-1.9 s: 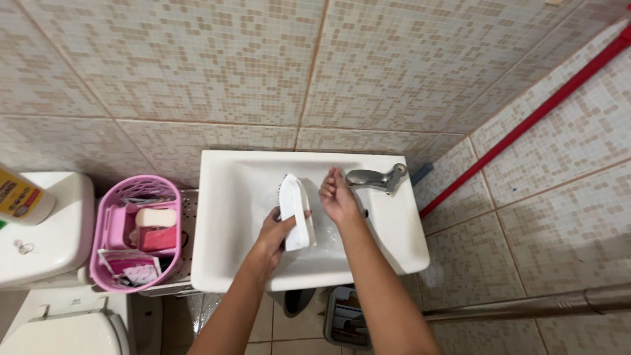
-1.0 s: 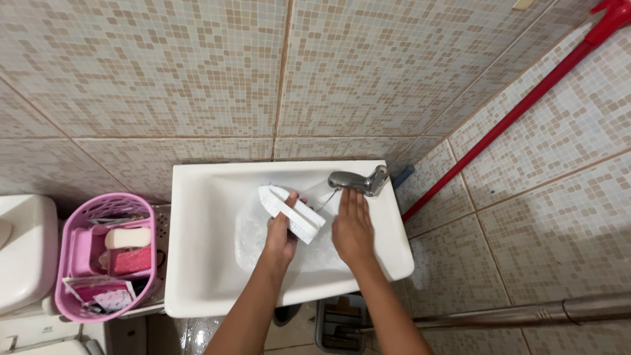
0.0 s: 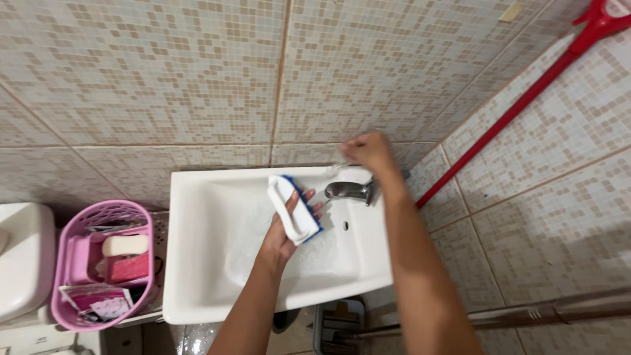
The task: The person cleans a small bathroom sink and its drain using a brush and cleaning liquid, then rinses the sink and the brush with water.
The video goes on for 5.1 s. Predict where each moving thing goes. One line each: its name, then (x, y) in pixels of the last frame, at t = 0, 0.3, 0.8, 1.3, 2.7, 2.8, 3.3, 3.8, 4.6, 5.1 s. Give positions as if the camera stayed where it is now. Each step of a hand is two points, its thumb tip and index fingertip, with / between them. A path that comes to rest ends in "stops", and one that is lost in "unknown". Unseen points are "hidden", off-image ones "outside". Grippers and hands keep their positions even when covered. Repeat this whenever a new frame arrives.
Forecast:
white scrub brush with blue bristles: (294, 209) (298, 205) (290, 219) (314, 211) (134, 270) (158, 261) (159, 267) (299, 223) (228, 240) (226, 250)
black drain plug on a chain: hidden hidden hidden hidden (283, 241) (283, 241) hidden hidden (286, 240) (308, 201)
left hand: (295, 194)/(302, 193) (298, 188)/(307, 185) (271, 197)/(284, 200) (325, 201)/(312, 189) (98, 239)/(154, 223) (127, 233)/(170, 221) (127, 237)/(182, 225) (305, 208)/(306, 208) (238, 208)/(240, 216) (225, 214)/(237, 220)
right hand: (342, 148)/(345, 149) (399, 172)/(394, 167) (320, 189)/(317, 182) (330, 200)/(328, 200) (293, 284)/(311, 289) (290, 285)/(302, 296) (266, 244)/(264, 250) (320, 194)/(319, 205) (293, 241)/(290, 235) (314, 194)/(309, 195)

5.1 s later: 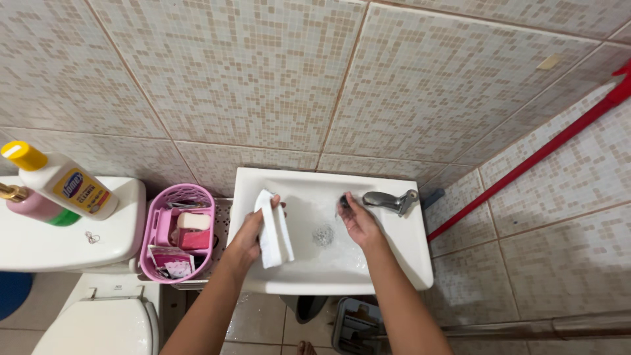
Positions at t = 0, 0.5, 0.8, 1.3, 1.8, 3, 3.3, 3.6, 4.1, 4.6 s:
white scrub brush with blue bristles: (273, 230) (332, 221) (347, 215) (348, 215) (327, 221) (276, 263) (259, 235) (279, 239) (304, 244) (292, 230)
black drain plug on a chain: (344, 201) (343, 198) hidden hidden hidden (315, 229) (381, 207) (382, 224) (331, 240) (315, 241)
left hand: (277, 199)/(284, 207) (330, 192)/(337, 197) (350, 196)/(354, 194) (355, 193)/(359, 197) (345, 206)/(341, 205) (290, 237)/(295, 231) (248, 211)/(253, 207) (256, 220)/(267, 215) (300, 231)/(275, 226) (300, 228)/(301, 231)
right hand: (349, 196)/(345, 197) (350, 194)/(344, 195) (356, 204)/(351, 201) (391, 218)/(403, 209) (397, 213)/(404, 193) (317, 225)/(311, 215) (360, 209)/(369, 196) (372, 219)/(367, 220) (321, 243)/(324, 238) (306, 246)/(310, 238)

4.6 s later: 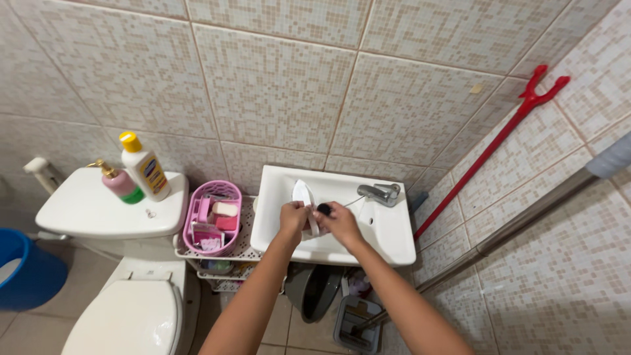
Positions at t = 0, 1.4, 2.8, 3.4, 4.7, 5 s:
white scrub brush with blue bristles: (306, 205) (307, 211) (267, 203) (177, 213) (223, 210) (243, 206)
black drain plug on a chain: (323, 209) (363, 186) (404, 196) (427, 192) (406, 205) (382, 204)
left hand: (311, 205)/(312, 209) (290, 198)/(298, 208) (261, 197)/(265, 198) (174, 214)/(178, 207) (222, 211)/(228, 203) (252, 209)/(247, 197)
right hand: (316, 214)/(319, 211) (361, 194)/(362, 176) (410, 192)/(405, 197) (423, 194)/(425, 189) (402, 209)/(405, 200) (380, 206)/(381, 199)

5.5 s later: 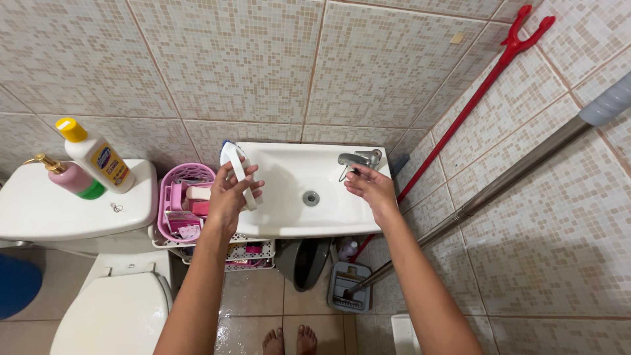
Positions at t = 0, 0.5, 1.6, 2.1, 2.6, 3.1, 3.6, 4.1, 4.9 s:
white scrub brush with blue bristles: (239, 175) (232, 182) (195, 212) (188, 218) (195, 223) (223, 219) (221, 225) (219, 229) (221, 231)
black drain plug on a chain: (357, 172) (353, 169) (339, 169) (341, 174) (361, 173) (382, 172) (360, 166) (359, 153) (331, 203)
left hand: (250, 178)/(244, 161) (246, 183)/(233, 164) (202, 217)/(194, 197) (197, 222)/(190, 201) (201, 228)/(197, 207) (223, 220)/(216, 201) (225, 226)/(216, 208) (221, 229)/(213, 213) (224, 234)/(217, 217)
right hand: (351, 174)/(351, 167) (350, 173)/(350, 165) (337, 174)/(335, 167) (341, 175)/(339, 169) (359, 179)/(358, 172) (384, 178)/(383, 165) (358, 171)/(356, 158) (357, 159)/(357, 138) (333, 206)/(330, 195)

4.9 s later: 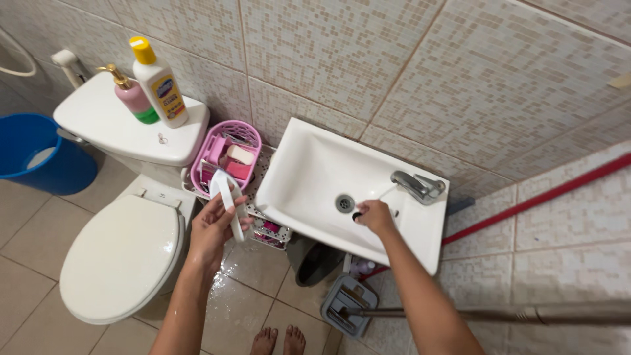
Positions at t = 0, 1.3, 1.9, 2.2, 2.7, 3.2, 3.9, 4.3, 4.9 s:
white scrub brush with blue bristles: (231, 203) (314, 183) (362, 208) (362, 213) (354, 214) (367, 210) (370, 214) (363, 214) (357, 211)
black drain plug on a chain: (357, 216) (343, 196) (346, 202) stops
left hand: (233, 208)/(233, 187) (316, 194)/(319, 178) (354, 236)/(342, 239) (351, 234)/(338, 239) (348, 234)/(329, 216) (332, 217)/(340, 197) (327, 208)/(328, 184) (327, 207)/(329, 183) (333, 209)/(335, 186)
right hand: (357, 221)/(359, 208) (350, 188)/(345, 185) (351, 203)/(362, 181) (349, 209)/(356, 186) (342, 210)/(353, 184) (357, 198)/(378, 188) (356, 208)/(369, 189) (351, 207)/(364, 185) (343, 204)/(356, 187)

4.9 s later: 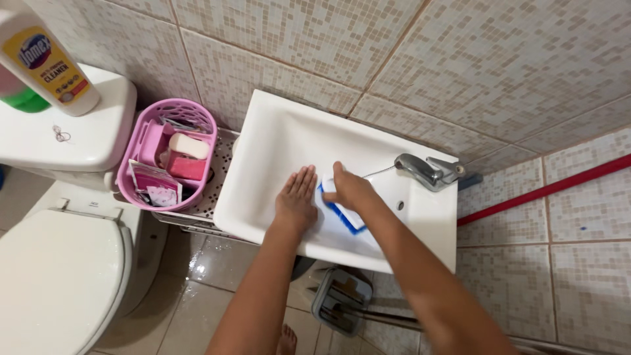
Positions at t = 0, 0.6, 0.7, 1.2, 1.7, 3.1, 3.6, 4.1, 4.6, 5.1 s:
white scrub brush with blue bristles: (343, 205) (369, 220) (356, 227) (363, 207) (280, 191) (270, 188) stops
black drain plug on a chain: (329, 195) (329, 195) (329, 195) (329, 195) (329, 195) (328, 196) (330, 199) (359, 187) hidden hidden
left hand: (313, 205)/(312, 176) (310, 207)/(322, 192) (314, 215)/(322, 195) (301, 204)/(304, 184) (289, 177)/(277, 171) (272, 154)/(288, 169) (271, 153)/(287, 167) (270, 154)/(286, 167) (273, 157)/(286, 167) (275, 157)/(287, 166)
right hand: (326, 198)/(339, 175) (350, 221)/(360, 191) (338, 227)/(342, 196) (341, 196)/(360, 175) (336, 184)/(339, 172) (339, 195)/(344, 195) (342, 186)/(350, 190) (369, 168)/(364, 178) (428, 166)/(429, 176) (427, 170)/(428, 182)

